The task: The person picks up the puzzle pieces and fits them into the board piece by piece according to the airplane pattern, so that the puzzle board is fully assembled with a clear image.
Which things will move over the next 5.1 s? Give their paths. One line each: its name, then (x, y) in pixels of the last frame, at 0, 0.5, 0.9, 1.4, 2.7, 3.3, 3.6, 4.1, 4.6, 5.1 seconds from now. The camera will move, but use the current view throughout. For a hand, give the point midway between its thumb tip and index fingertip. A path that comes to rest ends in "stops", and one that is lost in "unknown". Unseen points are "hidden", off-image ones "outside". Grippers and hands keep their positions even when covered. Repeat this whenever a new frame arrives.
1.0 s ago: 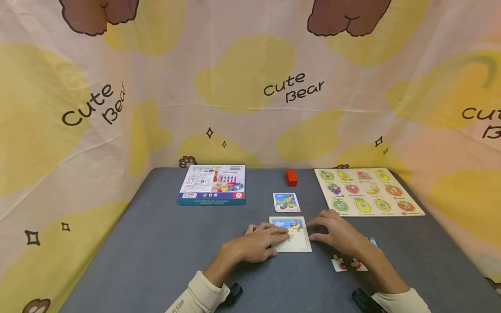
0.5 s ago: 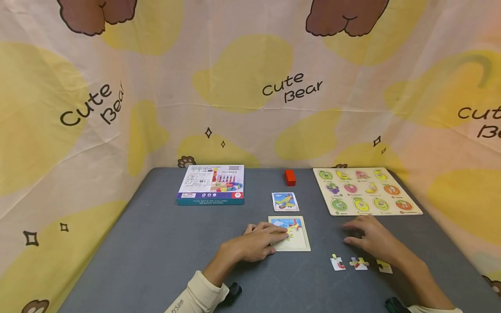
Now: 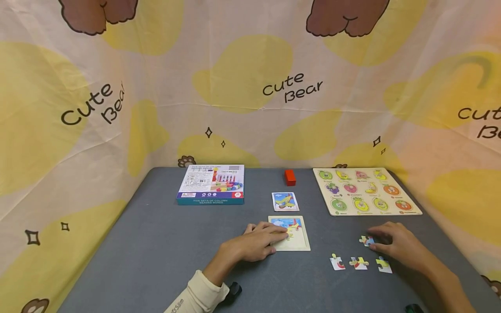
blue and yellow puzzle piece: (366, 240) (366, 240) (366, 240) (358, 238) (298, 230) (295, 231) (294, 230) (296, 231) stops
right hand: (365, 241) (368, 244) (367, 244) (359, 242) (299, 232) (294, 233) (292, 233) (296, 230) stops

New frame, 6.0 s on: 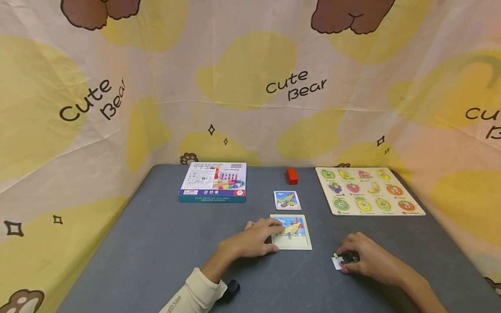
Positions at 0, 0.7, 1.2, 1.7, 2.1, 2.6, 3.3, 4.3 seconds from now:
white and red corner puzzle piece: (338, 262) (338, 262) (334, 260) (314, 250) (294, 244) (282, 240) stops
right hand: (335, 266) (336, 268) (332, 266) (313, 254) (294, 246) (282, 243) stops

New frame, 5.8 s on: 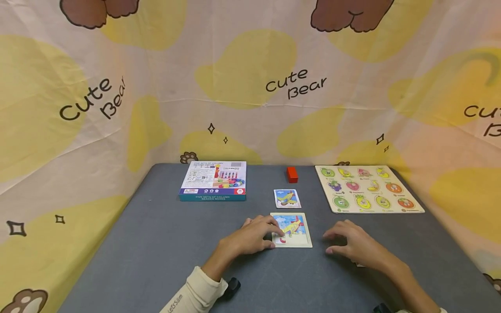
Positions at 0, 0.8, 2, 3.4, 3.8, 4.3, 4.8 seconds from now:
yellow, red and white edge puzzle piece: hidden (360, 260) (360, 259) (304, 237) (293, 238) stops
right hand: (321, 246) (358, 262) (362, 265) (305, 240) (295, 240) (292, 240) (289, 242)

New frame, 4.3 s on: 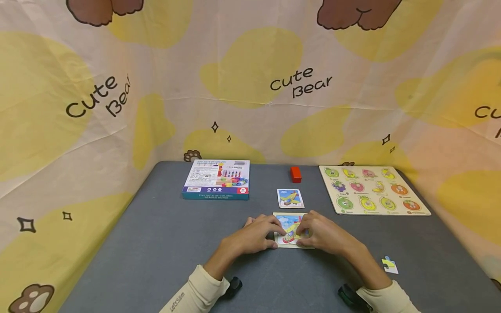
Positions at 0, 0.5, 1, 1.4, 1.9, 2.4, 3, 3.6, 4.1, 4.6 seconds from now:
right hand: (294, 241) (292, 242) (290, 242) (292, 240) (293, 240) (303, 238) (342, 249) (374, 259) (389, 267) (387, 267)

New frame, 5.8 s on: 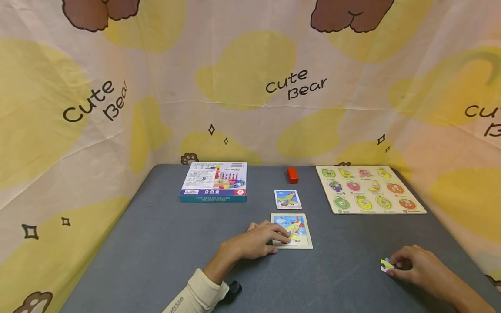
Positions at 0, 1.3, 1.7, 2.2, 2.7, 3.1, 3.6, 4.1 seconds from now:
yellow, blue and white corner puzzle piece: (387, 265) (333, 245) (312, 241) (302, 239) stops
right hand: (387, 269) (333, 250) (314, 244) (303, 242) (299, 240) (298, 241) (297, 239) (301, 235)

